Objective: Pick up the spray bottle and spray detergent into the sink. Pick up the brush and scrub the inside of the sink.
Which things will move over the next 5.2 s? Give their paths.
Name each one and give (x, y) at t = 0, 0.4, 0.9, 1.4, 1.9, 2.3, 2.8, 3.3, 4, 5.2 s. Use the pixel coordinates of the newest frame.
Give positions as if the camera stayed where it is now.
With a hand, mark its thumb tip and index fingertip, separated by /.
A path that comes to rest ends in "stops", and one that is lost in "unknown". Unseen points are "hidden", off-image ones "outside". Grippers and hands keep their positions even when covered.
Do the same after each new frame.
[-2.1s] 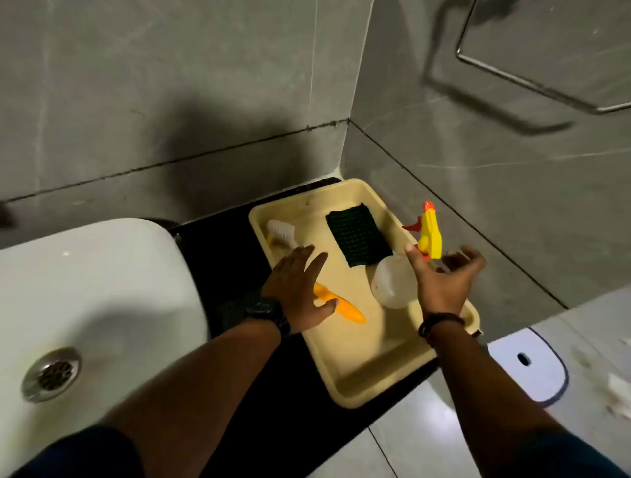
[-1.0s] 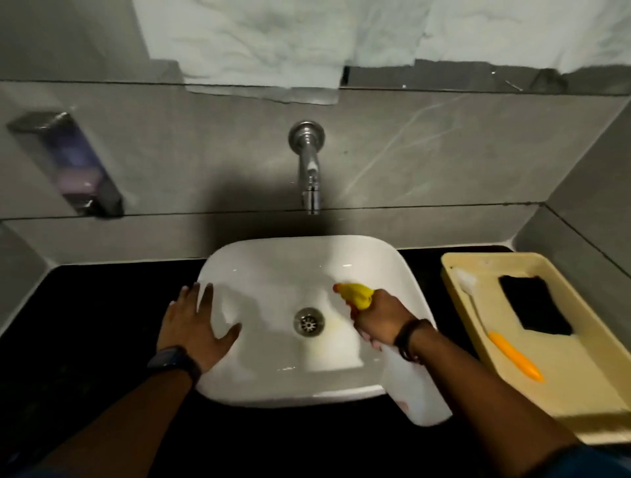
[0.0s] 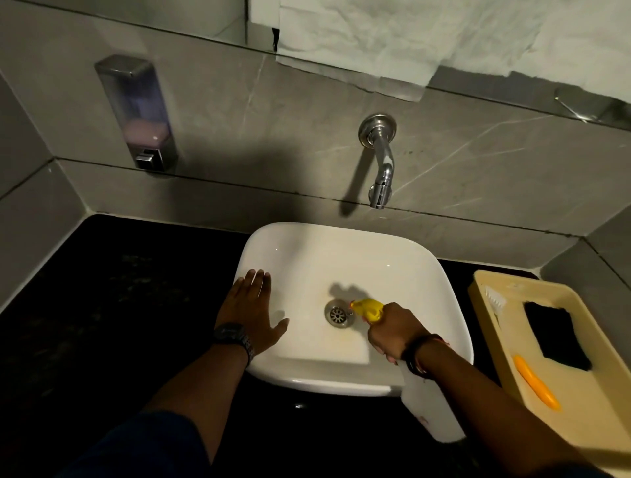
clear spray bottle with yellow trigger head: (414, 379) (453, 347) (618, 384) (607, 400) (599, 392) stops
white scrub brush with orange handle: (515, 353) (515, 353) (515, 353) (515, 353) (516, 351) (535, 286) (336, 306) (358, 307) (329, 316) (394, 344)
left hand: (287, 313)/(265, 268) (318, 305)/(295, 266) (540, 345)/(528, 308) (534, 371)/(531, 329) (527, 354)/(522, 316) (436, 295)/(421, 273) (276, 302)/(243, 263) (274, 297)/(258, 261) (279, 302)/(263, 262) (278, 304)/(265, 262)
right hand: (382, 333)/(375, 338) (445, 289)/(432, 276) outside outside (521, 367)/(527, 361) (540, 293)/(539, 329) (345, 305)/(363, 315) (362, 310)/(383, 317) (340, 318)/(341, 314) (394, 336)/(420, 355)

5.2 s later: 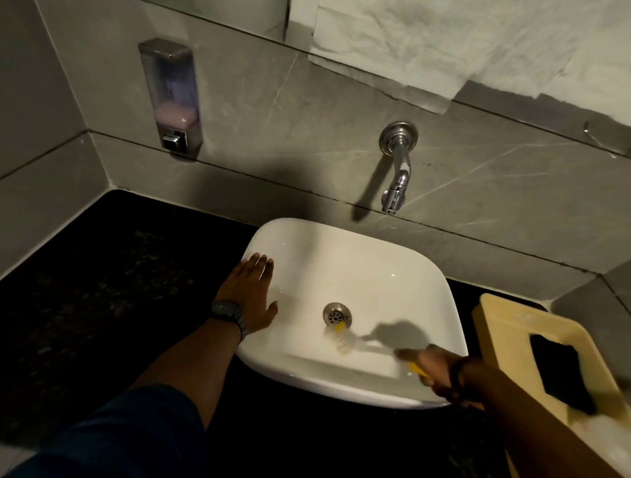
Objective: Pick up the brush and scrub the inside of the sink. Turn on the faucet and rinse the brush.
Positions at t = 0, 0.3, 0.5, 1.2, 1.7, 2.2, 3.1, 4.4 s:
white scrub brush with orange handle: (388, 353) (354, 315) (359, 311) (406, 328) (396, 312) (437, 275) (457, 270) (456, 279)
left hand: (278, 297)/(271, 254) (279, 297)/(271, 254) (278, 297)/(271, 254) (276, 300)/(270, 259) (365, 194)/(375, 204) (386, 187)/(395, 191) (411, 198)/(399, 195) (409, 201)/(415, 154)
right hand: (390, 345)/(414, 368) (356, 314)/(367, 320) (365, 314)/(380, 321) (409, 334)/(430, 347) (399, 311)/(426, 344) (437, 276)/(464, 314) (455, 264)/(485, 306) (453, 281)/(475, 304)

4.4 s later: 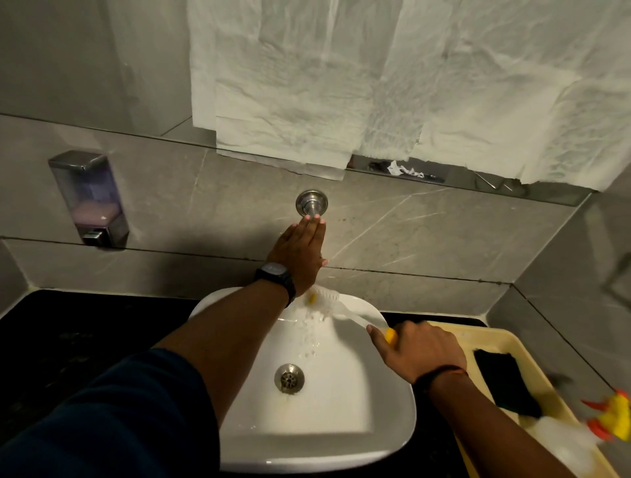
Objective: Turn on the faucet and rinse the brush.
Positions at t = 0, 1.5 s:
white scrub brush with orange handle: (370, 326) (392, 333)
left hand: (326, 259)/(322, 218) (348, 277)/(345, 239)
right hand: (369, 328)/(397, 342) (393, 336)/(418, 354)

